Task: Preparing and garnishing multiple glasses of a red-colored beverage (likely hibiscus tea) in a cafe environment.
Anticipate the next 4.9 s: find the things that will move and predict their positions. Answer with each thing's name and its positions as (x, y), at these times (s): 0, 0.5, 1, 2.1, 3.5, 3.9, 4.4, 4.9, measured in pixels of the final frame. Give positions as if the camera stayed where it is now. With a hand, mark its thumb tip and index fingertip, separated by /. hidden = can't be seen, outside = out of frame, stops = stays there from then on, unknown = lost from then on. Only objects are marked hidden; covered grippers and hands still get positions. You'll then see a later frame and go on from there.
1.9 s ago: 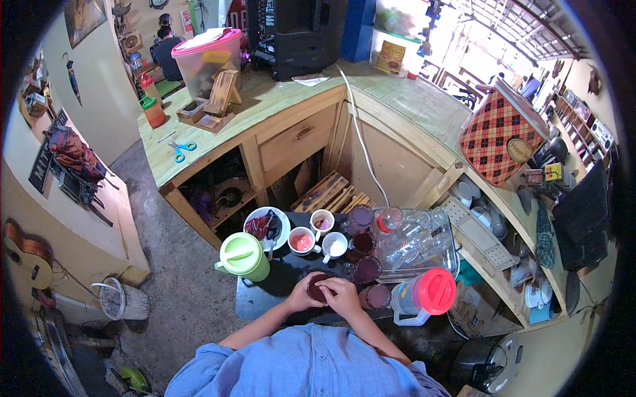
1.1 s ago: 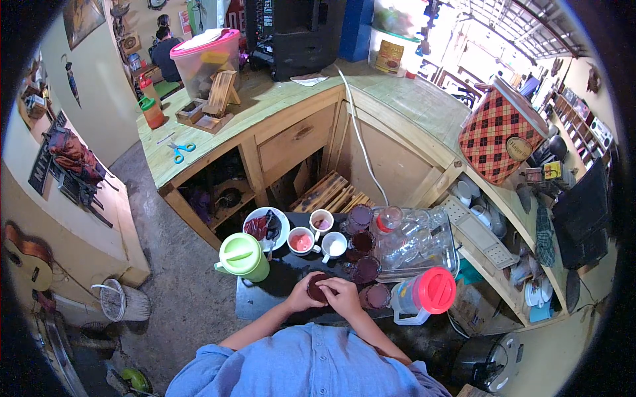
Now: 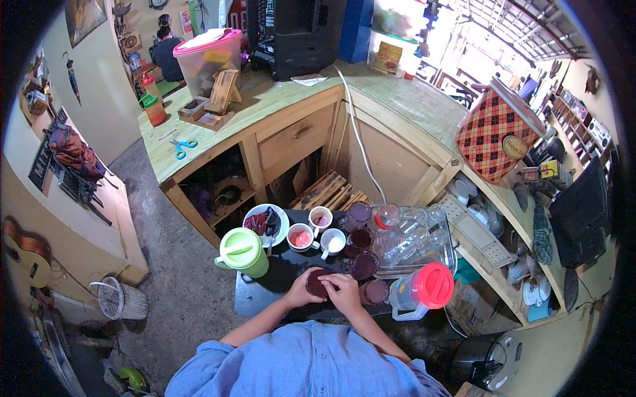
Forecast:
right hand: (324, 281)/(322, 277) (323, 282)/(320, 278) (339, 283)/(338, 278) (323, 289)/(320, 284) (321, 285)/(318, 279) (322, 283)/(319, 278) (323, 283)/(320, 278) (346, 298)/(346, 292)

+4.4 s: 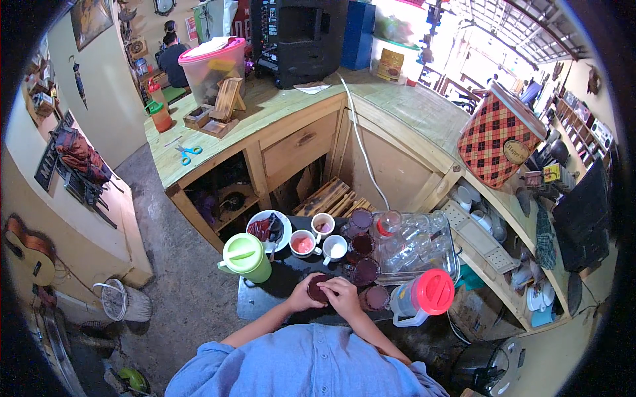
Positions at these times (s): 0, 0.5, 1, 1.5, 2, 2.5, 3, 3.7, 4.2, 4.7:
metal spoon: hidden (340, 293) (345, 310) (346, 306) (349, 269) (342, 297) (336, 279) (336, 275) (336, 268) (336, 268)
left hand: (326, 305)/(323, 275) (326, 306)/(322, 276) (326, 304)/(323, 274) (325, 306)/(324, 275) (325, 307)/(324, 277) (313, 311)/(314, 281) (312, 314)/(312, 276) (263, 213)/(263, 206) (257, 232)/(258, 225) (253, 221)/(250, 216)
right hand: (323, 289)/(320, 283) (345, 303)/(345, 297) (347, 314)/(347, 310) (348, 313)/(348, 309) (381, 290)/(382, 284) (351, 318)/(355, 314) (334, 302)/(340, 298) (334, 309)/(344, 297) (337, 318)/(339, 310) (336, 314)/(333, 308)

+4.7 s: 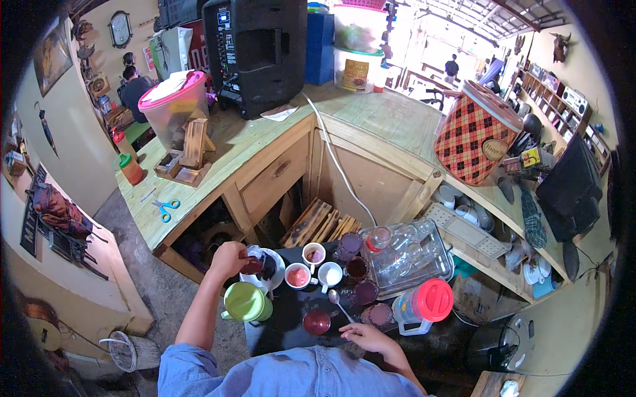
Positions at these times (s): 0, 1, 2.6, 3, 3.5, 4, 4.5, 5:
glass mug of red drink: (317, 322) (317, 322) (309, 304) (307, 303) (303, 307) (303, 309) (302, 310) (299, 315)
plastic bag of red syrup: (251, 265) (338, 322) (363, 321) (367, 325) (366, 327) (368, 328) (365, 326) (364, 320)
left hand: (246, 264)/(242, 259) (316, 311)/(314, 299) (330, 332)/(308, 283) (333, 335)/(306, 277) (330, 340)/(302, 278) unknown
right hand: (345, 336)/(340, 330) (330, 324)/(324, 308) (347, 328)/(356, 309) (344, 332)/(361, 312) (346, 330)/(362, 311) (349, 329)/(365, 312) (347, 327)/(363, 310) (347, 321)/(362, 304)

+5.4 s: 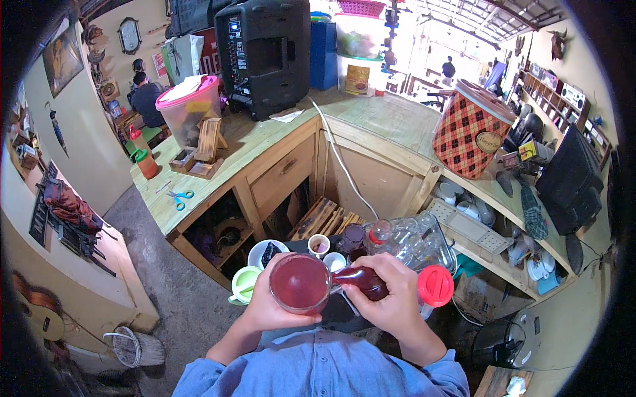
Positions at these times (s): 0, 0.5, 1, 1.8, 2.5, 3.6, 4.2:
glass mug of red drink: (300, 284) (301, 288) (309, 295) (324, 303) (325, 304) (332, 304) (331, 291)
plastic bag of red syrup: (365, 282) (368, 274) (372, 277) (367, 259) (356, 253) (313, 257) (308, 253)
left hand: (320, 320)/(303, 258) (321, 326)/(305, 263) (324, 334)/(312, 266) (332, 341)/(324, 274) (332, 344)/(325, 273) (338, 341)/(332, 276) (340, 325)/(322, 263)
right hand: (347, 284)/(357, 264) (355, 279)/(362, 256) (359, 288)/(357, 264) (356, 275)/(352, 254) (346, 272)/(338, 252) (320, 271)/(307, 257) (320, 254)/(313, 241)

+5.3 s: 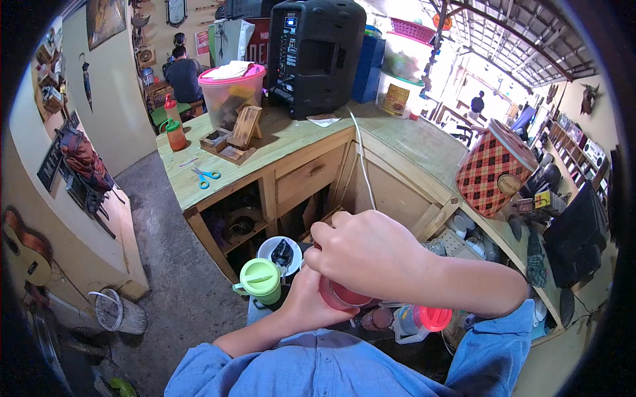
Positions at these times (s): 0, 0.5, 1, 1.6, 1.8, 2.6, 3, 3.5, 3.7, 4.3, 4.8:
glass mug of red drink: (343, 296) (339, 284) (336, 271) (344, 257) (338, 255) (335, 259) (334, 260) (332, 258) (331, 260) (331, 267) (331, 271)
plastic bag of red syrup: hidden hidden hidden (372, 305) (365, 303) (370, 301) (383, 291) (367, 301) (380, 294) (378, 298) (384, 301)
left hand: (356, 312)/(344, 258) (358, 304)/(352, 271) (360, 297)/(338, 252) (363, 278)/(330, 239) (357, 275)/(323, 239) (356, 282)/(322, 241) (358, 284)/(322, 243) (355, 283)/(319, 242) (355, 284)/(319, 242) (355, 292)/(322, 249) (352, 300)/(322, 249)
right hand: (339, 264)/(334, 254) (334, 282)/(333, 270) (363, 297)/(356, 281) (356, 299)/(375, 285) (348, 297)/(368, 286) (354, 296)/(372, 286) (368, 286)/(387, 280) (350, 294)/(369, 286) (363, 289)/(381, 282) (366, 291)/(382, 285) (372, 291)/(387, 286)

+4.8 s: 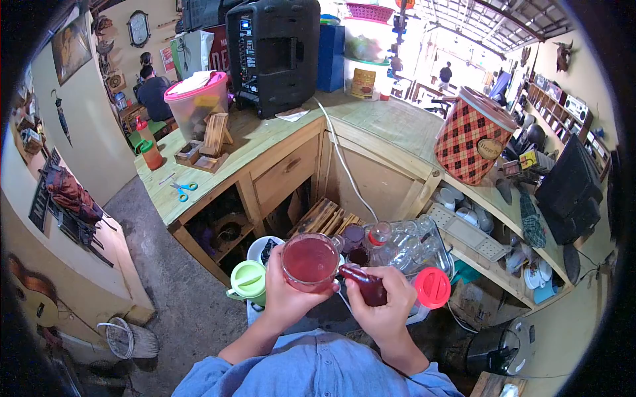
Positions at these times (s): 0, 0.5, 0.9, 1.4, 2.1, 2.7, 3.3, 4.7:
glass mug of red drink: (310, 262) (309, 266) (309, 270) (311, 277) (316, 307) (308, 306) (307, 305) (310, 312)
plastic bag of red syrup: (366, 285) (372, 273) (369, 276) (370, 264) (366, 276) (276, 252) (257, 257) (257, 257)
left hand: (337, 288)/(298, 241) (337, 294)/(301, 247) (335, 302)/(303, 251) (331, 306)/(304, 258) (328, 321)/(312, 294) (321, 315)/(303, 294) (322, 317)/(302, 294) (300, 322)/(298, 296)
right hand: (352, 277)/(366, 270) (356, 269)/(370, 262) (354, 271)/(365, 263) (359, 258)/(369, 248) (370, 275)/(377, 264) (276, 248)/(280, 241) (329, 292)/(333, 290) (353, 319)/(350, 312)

